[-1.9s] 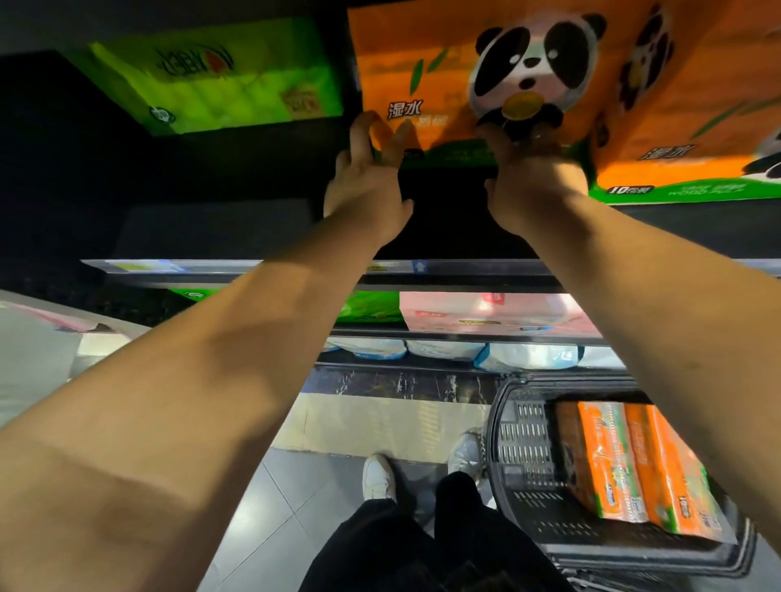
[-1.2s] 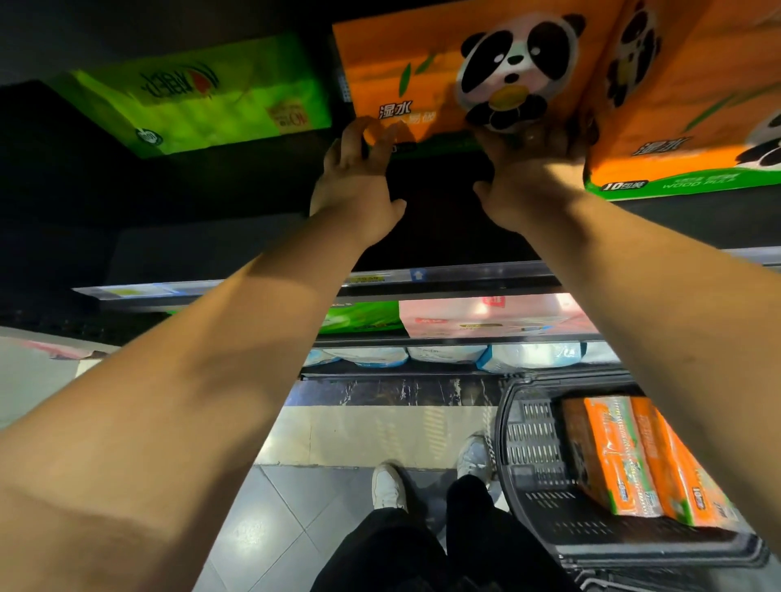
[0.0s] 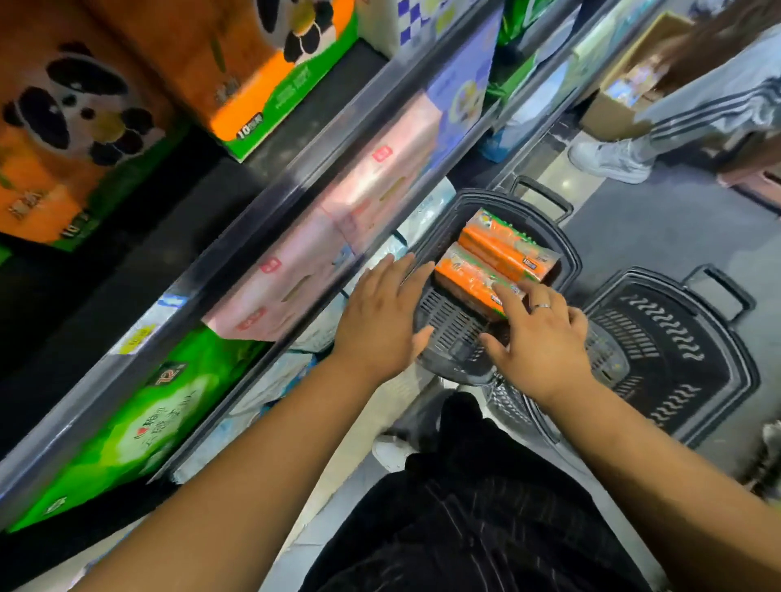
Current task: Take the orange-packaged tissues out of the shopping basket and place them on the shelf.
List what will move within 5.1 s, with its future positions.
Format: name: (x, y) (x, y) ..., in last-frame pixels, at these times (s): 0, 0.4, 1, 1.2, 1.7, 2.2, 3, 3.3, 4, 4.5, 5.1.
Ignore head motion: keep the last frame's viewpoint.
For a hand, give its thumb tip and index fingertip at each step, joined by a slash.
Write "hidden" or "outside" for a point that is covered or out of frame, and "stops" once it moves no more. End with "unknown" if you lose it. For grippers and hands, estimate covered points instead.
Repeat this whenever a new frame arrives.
orange panda tissue pack: (471, 283) (471, 283) (471, 283) (473, 279) (471, 282) (480, 274) (473, 289) (459, 308) (323, 324) (116, 302) (25, 252)
left hand: (432, 325)/(427, 258) (478, 285)/(483, 236) (448, 287)/(464, 255) (445, 281)/(465, 251) (445, 276)/(465, 250) (452, 262)/(463, 221) (431, 238)/(402, 210) (386, 265)/(352, 245) (257, 380)/(172, 337) (63, 390)/outside (32, 335)/outside
right hand: (487, 331)/(501, 282) (515, 296)/(533, 260) (482, 307)/(505, 273) (485, 307)/(503, 274) (480, 306)/(501, 280) (507, 291)/(512, 254) (519, 273)/(545, 195) (508, 300)/(523, 222) (371, 265)/(374, 189) (231, 293)/(217, 167) (139, 243)/(95, 81)

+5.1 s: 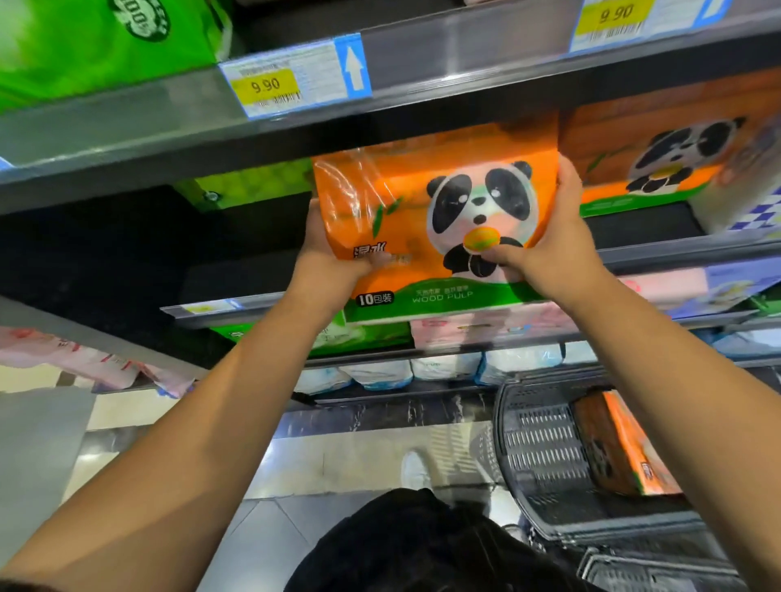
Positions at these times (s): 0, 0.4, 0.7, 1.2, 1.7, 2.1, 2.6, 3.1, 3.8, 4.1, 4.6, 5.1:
orange panda tissue pack: (439, 217) (433, 200) (438, 187) (442, 189) (456, 177) (459, 175) (447, 171) stops
left hand: (390, 255)/(329, 194) (387, 221)/(329, 161) (390, 210)/(339, 164) (393, 248)/(348, 199) (401, 216)/(365, 190) (405, 213)/(370, 190) (465, 307)/(453, 246) (619, 422)/(641, 355) (614, 423)/(656, 405) (596, 422)/(638, 414) (601, 410)/(637, 407) (607, 411)/(651, 397)
right hand: (484, 249)/(547, 157) (470, 218)/(535, 157) (472, 204)/(525, 170) (475, 229)/(531, 186) (484, 217)/(503, 217) (469, 236)/(489, 212) (508, 325)/(523, 284) (645, 452)/(690, 409) (630, 458)/(678, 450) (617, 465)/(665, 459) (618, 462)/(656, 455) (639, 467)/(688, 463)

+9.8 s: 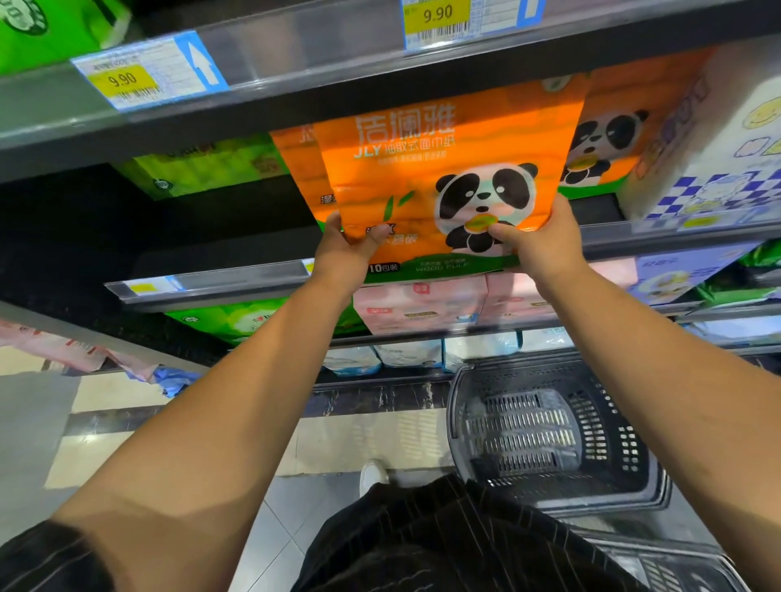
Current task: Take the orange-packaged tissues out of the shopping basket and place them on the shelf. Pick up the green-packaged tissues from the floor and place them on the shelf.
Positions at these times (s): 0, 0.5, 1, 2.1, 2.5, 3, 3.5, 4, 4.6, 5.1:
orange panda tissue pack: (449, 177) (447, 182) (443, 190) (436, 178) (450, 156) (448, 166) (458, 169) (457, 175) (457, 175) hidden
left hand: (386, 223)/(356, 211) (383, 218)/(357, 217) (393, 247)/(339, 204) (378, 263)/(329, 228) (383, 242)/(338, 209) (381, 203)/(364, 196) (391, 206)/(369, 199) (359, 297)/(310, 222) (2, 517)/outside outside
right hand: (488, 226)/(518, 197) (485, 226)/(517, 208) (493, 223)/(529, 183) (490, 250)/(537, 200) (494, 228)/(525, 189) (502, 200)/(522, 175) (511, 204)/(535, 182) (461, 275)/(480, 218) (94, 430)/(72, 313) outside

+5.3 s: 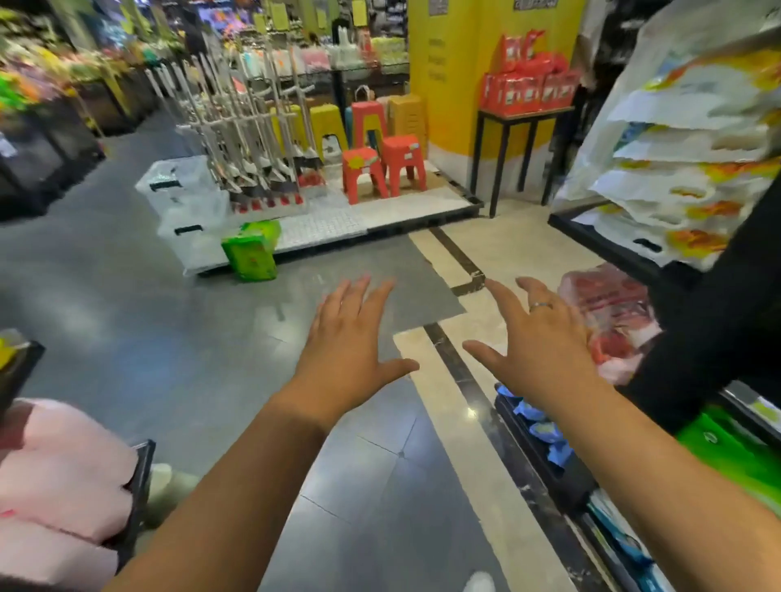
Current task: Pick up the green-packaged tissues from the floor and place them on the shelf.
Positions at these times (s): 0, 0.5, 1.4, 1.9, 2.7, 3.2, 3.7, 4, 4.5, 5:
green tissue pack: (249, 259) (249, 259) (249, 259) (249, 259) (249, 259) (249, 259) (249, 260) (247, 253) (246, 221) (240, 198)
left hand: (414, 346)/(384, 260) (302, 202)/(258, 158) (214, 157)/(190, 127) (208, 154)/(192, 136) (201, 186)/(200, 179) (228, 220)/(229, 214) (234, 248)/(240, 241) (234, 237)/(238, 235) (227, 202)/(233, 204) (217, 165)/(226, 172)
right hand: (458, 328)/(483, 266) (325, 189)/(331, 145) (228, 153)/(233, 132) (219, 154)/(223, 142) (216, 188)/(226, 183) (238, 222)/(247, 217) (247, 248)/(256, 241) (245, 240)/(254, 237) (238, 205)/(250, 198) (232, 185)/(254, 190)

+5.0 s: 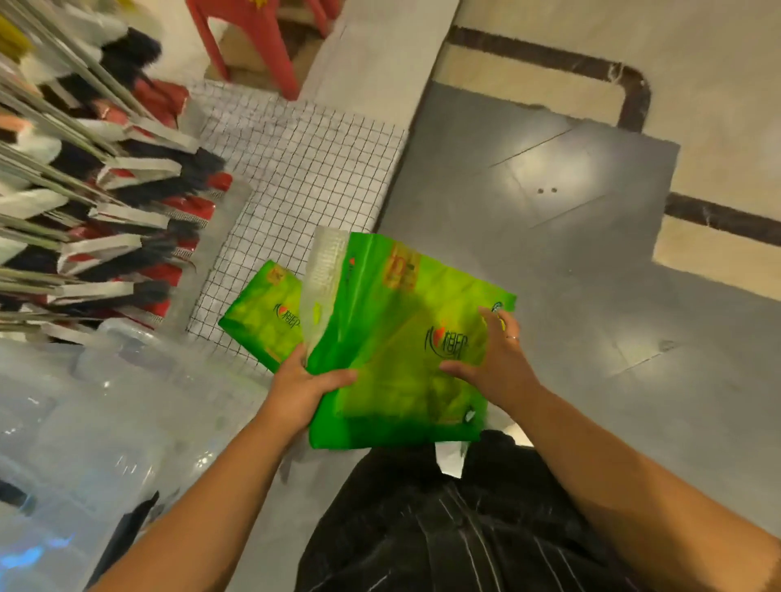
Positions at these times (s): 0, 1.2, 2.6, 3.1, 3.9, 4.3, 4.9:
green tissue pack: (405, 344) outside outside outside outside hidden outside
left hand: (366, 381)/(345, 345) outside outside unknown
right hand: (446, 362)/(486, 305) outside unknown

